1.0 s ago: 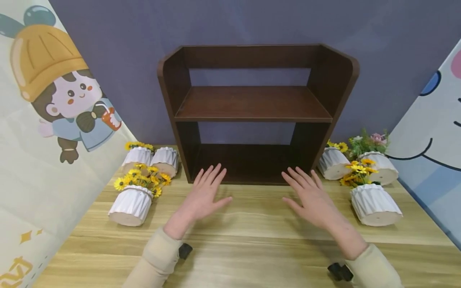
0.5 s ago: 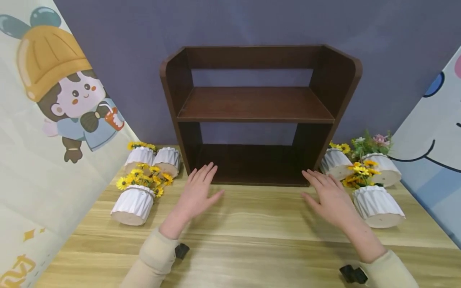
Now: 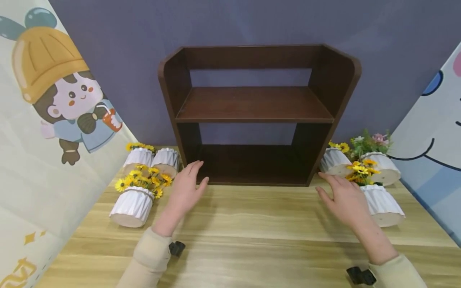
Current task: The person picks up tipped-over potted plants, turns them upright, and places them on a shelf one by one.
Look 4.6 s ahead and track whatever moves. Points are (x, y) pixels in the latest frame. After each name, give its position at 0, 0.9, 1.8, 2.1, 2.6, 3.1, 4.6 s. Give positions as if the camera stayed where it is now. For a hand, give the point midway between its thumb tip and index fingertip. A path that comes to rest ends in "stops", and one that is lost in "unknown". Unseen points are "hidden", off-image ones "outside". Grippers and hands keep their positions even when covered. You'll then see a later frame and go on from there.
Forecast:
white pot of yellow-orange flowers: (377, 200) (377, 200) (377, 200) (375, 200) (373, 198) (372, 199) (354, 196)
left hand: (206, 169) (185, 160) (181, 145) (182, 143) stops
right hand: (323, 181) (354, 182) (364, 185) (362, 187) (368, 193) (369, 197) (361, 194)

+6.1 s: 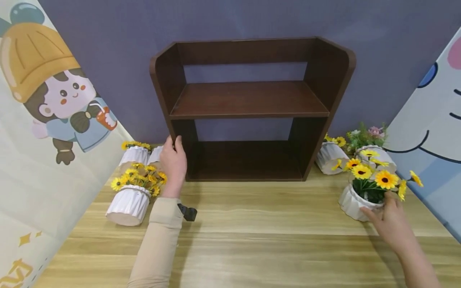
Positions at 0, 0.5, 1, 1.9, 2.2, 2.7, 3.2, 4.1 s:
white pot of yellow-orange flowers: (364, 197) (363, 197) (362, 197) (356, 195) (351, 190) (337, 181) (320, 171) (289, 148)
right hand: (381, 199) (376, 197) (373, 197) (361, 193) (359, 188) (344, 180) (326, 172) (291, 146)

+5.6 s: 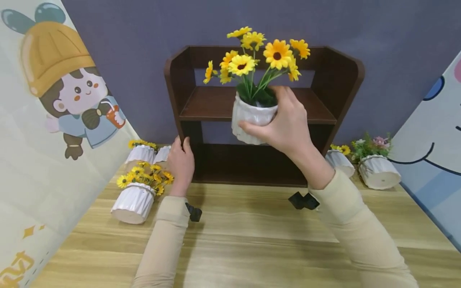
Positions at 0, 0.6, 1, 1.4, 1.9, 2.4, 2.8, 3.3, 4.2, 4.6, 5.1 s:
white pot of yellow-orange flowers: (254, 110) (239, 95) (230, 94) (226, 92) (222, 90) (217, 86) (214, 85) (213, 84) (215, 84) stops
right hand: (255, 106) (241, 89) (231, 87) (227, 85) (223, 84) (220, 82) (218, 80) (216, 78) (223, 79) (228, 87) (233, 101)

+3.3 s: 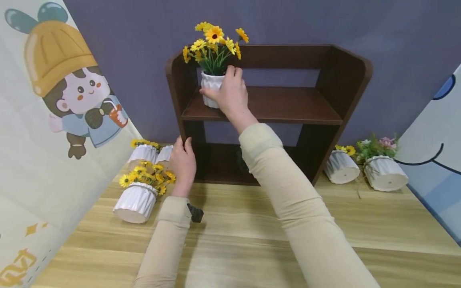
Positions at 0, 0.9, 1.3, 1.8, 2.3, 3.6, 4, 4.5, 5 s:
right hand: (217, 76) (224, 77) (229, 86) (234, 100) (260, 116) (311, 153) (330, 160) (346, 164) (346, 159)

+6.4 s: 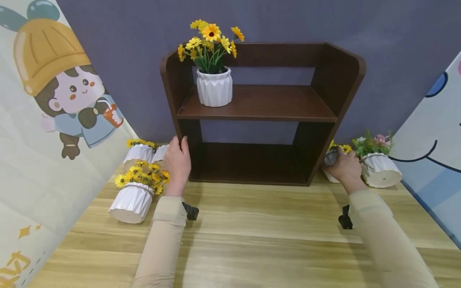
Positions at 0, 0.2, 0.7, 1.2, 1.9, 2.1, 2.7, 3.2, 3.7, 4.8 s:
white pot of yellow flowers with twine: (337, 162) (336, 162) (339, 163) (343, 170) (353, 175) (352, 174) (359, 180) (358, 180) (357, 180) (355, 170)
right hand: (334, 157) (334, 159) (344, 163) (350, 169) (363, 177) (362, 177) (368, 184) (368, 183) (366, 179) (361, 168)

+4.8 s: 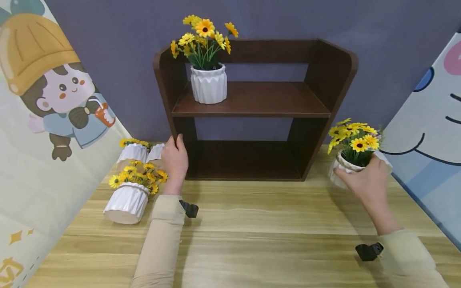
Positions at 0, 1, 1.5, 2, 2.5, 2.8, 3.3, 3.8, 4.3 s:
white pot of yellow flowers with twine: (350, 165) (366, 142) (346, 137) (317, 120) (293, 99) (282, 93) (268, 90) (259, 82) (254, 79)
right hand: (355, 163) (369, 141) (351, 134) (323, 118) (298, 91) (286, 85) (271, 78) (263, 71) (258, 69)

